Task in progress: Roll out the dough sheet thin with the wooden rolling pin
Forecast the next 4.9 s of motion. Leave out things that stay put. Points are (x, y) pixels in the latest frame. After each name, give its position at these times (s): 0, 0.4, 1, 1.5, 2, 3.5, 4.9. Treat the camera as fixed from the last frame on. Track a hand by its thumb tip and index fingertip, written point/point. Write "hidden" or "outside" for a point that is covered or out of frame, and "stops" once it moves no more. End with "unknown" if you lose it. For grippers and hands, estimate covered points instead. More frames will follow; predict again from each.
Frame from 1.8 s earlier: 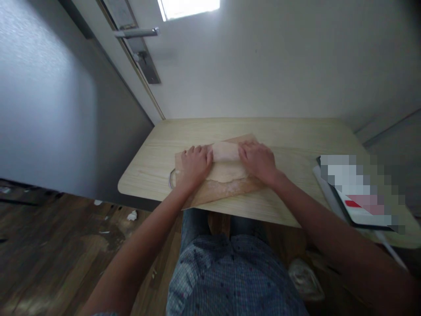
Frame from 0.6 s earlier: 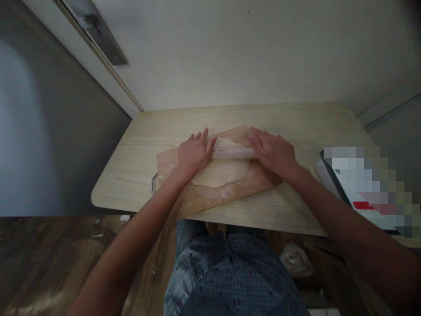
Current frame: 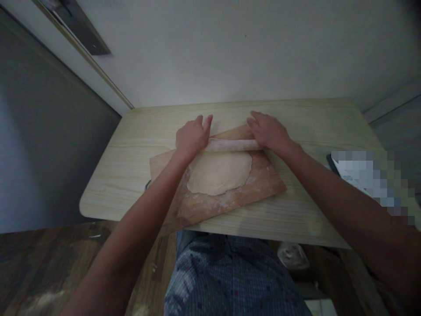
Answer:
wooden rolling pin: (234, 146) (234, 148) (236, 162) (235, 162) (234, 151) (234, 149) (230, 159)
left hand: (212, 117)/(204, 125) (212, 124)/(203, 133) (211, 160)/(204, 150) (211, 158)/(207, 144) (210, 138)/(208, 132) (208, 140)/(202, 147) (213, 168)/(205, 149)
right hand: (249, 119)/(248, 116) (253, 127)/(251, 124) (260, 154)/(255, 143) (259, 153)/(254, 141) (251, 132)/(250, 123) (254, 138)/(248, 136) (231, 169)/(233, 151)

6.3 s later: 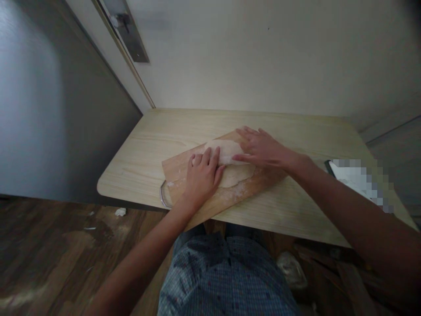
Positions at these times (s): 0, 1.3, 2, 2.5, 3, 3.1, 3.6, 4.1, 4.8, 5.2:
wooden rolling pin: (234, 160) (236, 162) (235, 162) (239, 162) (236, 157) (231, 156) (230, 157) (228, 152) (226, 143) (228, 149)
left hand: (223, 167)/(219, 149) (222, 170)/(219, 153) (223, 170)/(221, 154) (224, 172)/(221, 160) (216, 167)/(210, 163) (215, 165)/(205, 162) (214, 158)/(202, 164) (213, 148)/(204, 145) (203, 138)/(200, 140) (208, 142)/(203, 147)
right hand: (232, 158)/(238, 151) (221, 131)/(229, 147) unknown

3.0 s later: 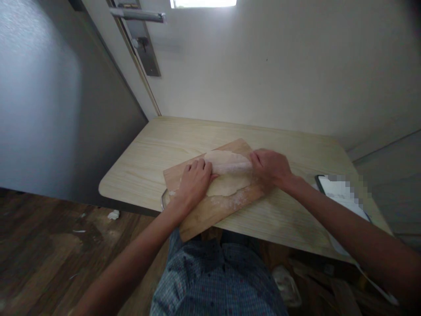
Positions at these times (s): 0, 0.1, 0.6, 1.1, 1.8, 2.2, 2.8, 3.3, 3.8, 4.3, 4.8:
wooden rolling pin: (235, 167) (230, 165) (230, 166) (227, 161) (226, 152) (228, 158) (229, 170) (227, 162) (225, 161) (222, 155) (224, 155)
left hand: (216, 175)/(210, 171) (215, 173)/(206, 170) (214, 166)/(203, 171) (214, 157)/(206, 154) (206, 147)/(202, 148) (210, 151)/(204, 156) (207, 166)/(202, 164) (208, 157)/(204, 159) (207, 153)/(204, 155) (204, 143)/(200, 148) (204, 147)/(200, 152)
right hand: (252, 155)/(254, 164) (249, 153)/(250, 161) (246, 153)/(247, 159) (236, 141)/(237, 137) (239, 131)/(240, 134) (239, 145)/(239, 147) (243, 174)/(240, 158) (242, 151)/(238, 146) (240, 148)/(239, 150) (234, 139)/(237, 144) (241, 146)/(238, 147)

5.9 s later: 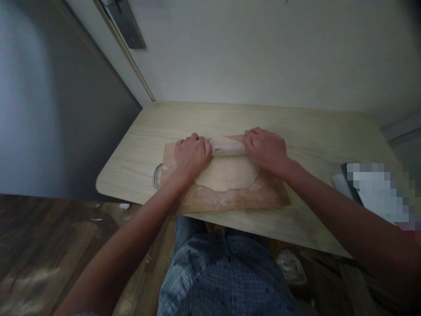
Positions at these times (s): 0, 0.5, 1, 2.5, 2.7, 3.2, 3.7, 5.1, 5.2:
wooden rolling pin: (230, 149) (229, 148) (227, 145) (231, 157) (231, 157) (229, 159) stops
left hand: (207, 141)/(203, 146) (207, 140)/(203, 145) (206, 134)/(202, 142) (210, 165)/(206, 155) (211, 168)/(208, 156) (221, 138)/(219, 139) (226, 140)/(223, 138) (216, 140)/(214, 137) (217, 139)/(215, 137)
right hand: (248, 137)/(246, 140) (246, 135)/(245, 138) (243, 128)/(244, 135) (251, 158)/(245, 153) (251, 160)/(245, 154) stops

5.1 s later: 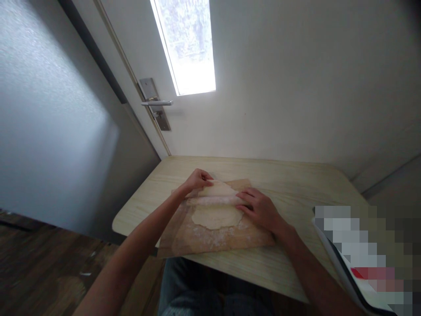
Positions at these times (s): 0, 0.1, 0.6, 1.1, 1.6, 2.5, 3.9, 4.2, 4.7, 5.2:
wooden rolling pin: (222, 201) (222, 200) (219, 205) (218, 206) (215, 205) (231, 174) (229, 175) stops
pale dough sheet: (217, 206) (218, 207) (216, 205) (217, 205) (216, 206) (171, 217) (211, 220) (211, 220) (210, 220) (208, 222)
left hand: (213, 186)/(212, 183) (213, 185)/(213, 183) (211, 188)/(205, 188) (212, 188)/(204, 188) (211, 190)/(204, 188) (184, 189)/(188, 190) (222, 220)/(224, 199) (215, 218)/(212, 195) (214, 211)/(214, 190) (212, 204)/(208, 196)
right hand: (238, 205)/(235, 199) (238, 205)/(236, 199) (236, 208)/(234, 203) (235, 209)/(233, 203) (241, 207)/(241, 199) (251, 193)/(254, 189) (248, 194)/(251, 190) stops

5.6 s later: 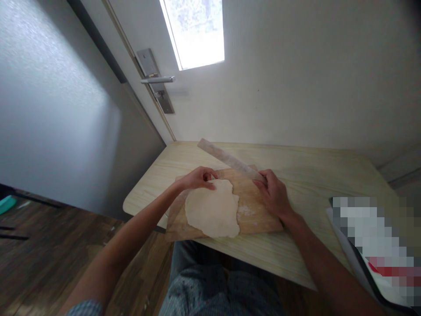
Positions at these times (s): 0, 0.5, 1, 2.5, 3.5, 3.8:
pale dough sheet: (212, 208) (222, 192) (228, 200) stops
left hand: (217, 189)/(218, 181) (214, 175)/(211, 171) (217, 184)/(211, 188) (205, 192)/(202, 194) (209, 201)/(204, 194) (209, 198)/(208, 186)

